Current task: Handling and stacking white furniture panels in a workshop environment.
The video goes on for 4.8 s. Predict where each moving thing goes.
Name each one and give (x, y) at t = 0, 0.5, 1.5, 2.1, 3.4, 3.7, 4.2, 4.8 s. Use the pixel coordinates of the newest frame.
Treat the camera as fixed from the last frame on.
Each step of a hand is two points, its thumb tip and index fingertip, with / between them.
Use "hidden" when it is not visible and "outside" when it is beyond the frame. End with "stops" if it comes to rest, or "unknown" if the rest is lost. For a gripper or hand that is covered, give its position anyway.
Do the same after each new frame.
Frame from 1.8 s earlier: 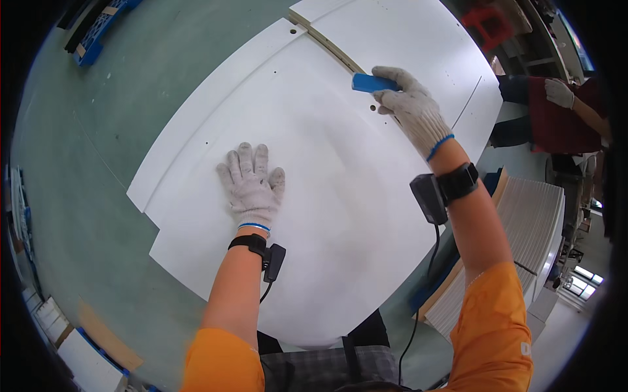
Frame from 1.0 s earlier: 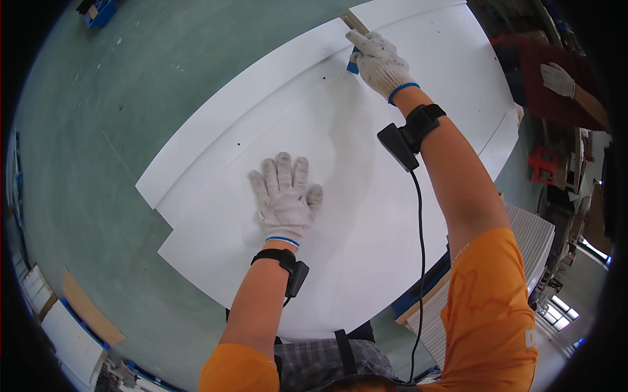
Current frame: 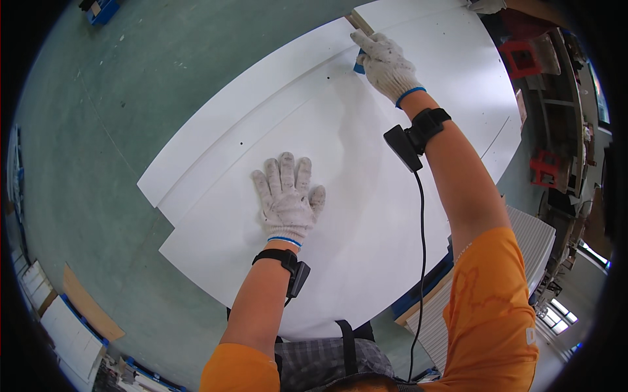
small blue scraper: (359, 64) (357, 63) (479, 244) (436, 227) (436, 235) stops
white furniture panel: (332, 181) (332, 181) (332, 181) (332, 181) (316, 197) (332, 226) (370, 319) outside
right hand: (366, 55)/(356, 38) (365, 55)/(353, 38) (479, 248)/(481, 246) (416, 228)/(427, 223) (343, 291)/(346, 282) (395, 316)/(384, 310) (408, 384)/(401, 363) unknown

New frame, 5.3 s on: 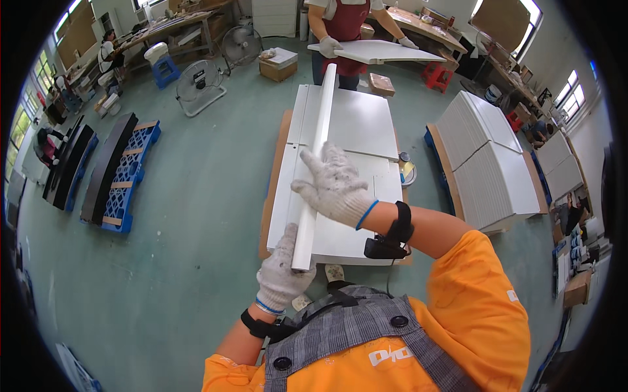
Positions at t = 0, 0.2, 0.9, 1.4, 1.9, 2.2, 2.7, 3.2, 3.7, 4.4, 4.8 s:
white furniture panel: (315, 167) (284, 157) (265, 178) (263, 187) (261, 195) (256, 185) (251, 183) (255, 179) (253, 184) (264, 194) (338, 230)
left hand: (308, 261)/(292, 228) (285, 266)/(275, 249) (237, 252)/(206, 225) (238, 218)/(210, 213) (227, 213)/(203, 205) (219, 219)/(194, 210) (215, 224)/(192, 215) (228, 258)/(200, 243) (237, 314)/(220, 322) (210, 276)/(202, 278) (239, 233)/(237, 237)
right hand: (299, 187)/(316, 165) (268, 291)/(244, 264) (254, 139)/(249, 135) (276, 93)/(275, 87) (296, 278)/(296, 279) (317, 267)/(317, 270) (315, 266)/(316, 269) (303, 146)/(300, 147) (295, 114)/(291, 121) (347, 129)/(344, 143) (429, 210)/(421, 225)

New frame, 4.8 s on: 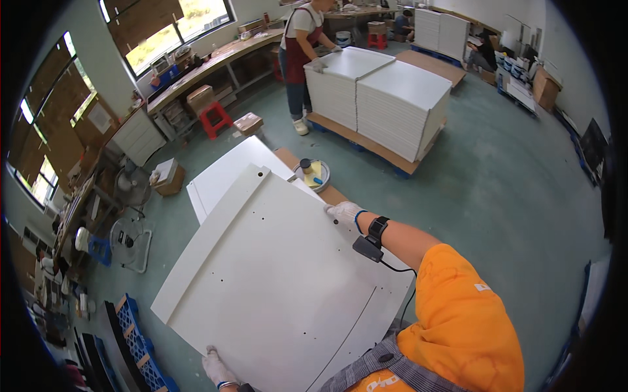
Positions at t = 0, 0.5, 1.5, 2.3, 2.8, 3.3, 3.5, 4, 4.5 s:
white furniture panel: (275, 284) (435, 231) (518, 173) (479, 115) (450, 103) (438, 105) (434, 103) (428, 101) (423, 97)
left hand: (207, 344)/(212, 346) (339, 251)/(333, 251) (460, 160)/(452, 164) (429, 121)/(425, 124) (412, 111)/(405, 117) (399, 103)/(393, 108) (397, 100)/(392, 106) (389, 93)/(387, 98) (386, 88)/(381, 92)
right hand: (325, 205)/(336, 219) (500, 215)/(494, 228) (555, 219)/(548, 229) (525, 141)/(523, 150) (494, 116)/(494, 125) (484, 118)/(483, 126) (481, 116)/(479, 121) (471, 120)/(470, 126) (465, 113)/(464, 118)

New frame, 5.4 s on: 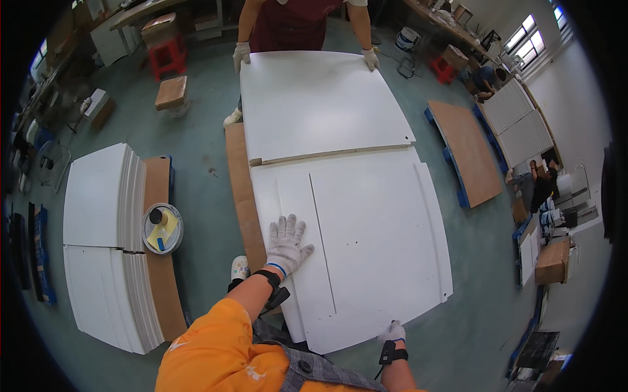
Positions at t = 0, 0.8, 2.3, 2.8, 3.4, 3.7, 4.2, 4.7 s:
white furniture panel: (358, 240) (350, 235) (353, 227) (351, 227) (374, 229) (377, 231) (378, 237) (376, 244)
right hand: (394, 322)/(390, 318) (390, 310)/(389, 310) (403, 302)/(397, 305) (399, 301)/(392, 306) (391, 302)/(388, 308) (394, 300)/(388, 307) (386, 296)/(378, 302) (379, 297)/(382, 299)

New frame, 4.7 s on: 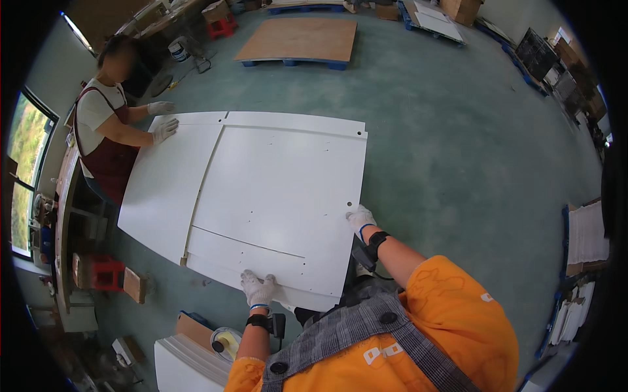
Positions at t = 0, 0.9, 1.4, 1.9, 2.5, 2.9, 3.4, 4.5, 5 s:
white furniture panel: (277, 204) (285, 202) (272, 223) (249, 235) stops
left hand: (270, 277)/(244, 272) (302, 284)/(274, 280) (315, 341)/(305, 338) outside outside/(406, 389) outside outside outside outside
right hand: (348, 213)/(356, 208) (341, 224)/(347, 221) (341, 238)/(342, 235) (325, 304)/(333, 305) (339, 343)/(345, 337) (314, 341)/(323, 340) outside outside outside

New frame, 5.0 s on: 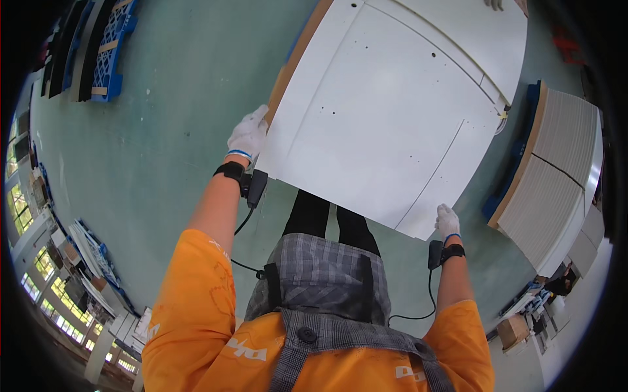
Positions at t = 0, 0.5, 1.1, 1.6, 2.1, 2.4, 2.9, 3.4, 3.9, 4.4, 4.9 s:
left hand: (261, 126)/(262, 113) (272, 183)/(257, 160) (291, 131)/(263, 109) (290, 132)/(261, 111) (274, 151)/(245, 130) (278, 136)/(246, 108) (281, 134)/(249, 105) (282, 133)/(255, 102) (323, 53)/(320, 25) (279, 94)/(265, 72) (281, 137)/(250, 115)
right hand: (438, 206)/(440, 206) (423, 201)/(436, 201) (425, 197)/(433, 203) (425, 200)/(433, 205) (416, 205)/(423, 210) (409, 163)/(426, 154) (439, 90)/(460, 89) (410, 88)/(429, 82) unknown

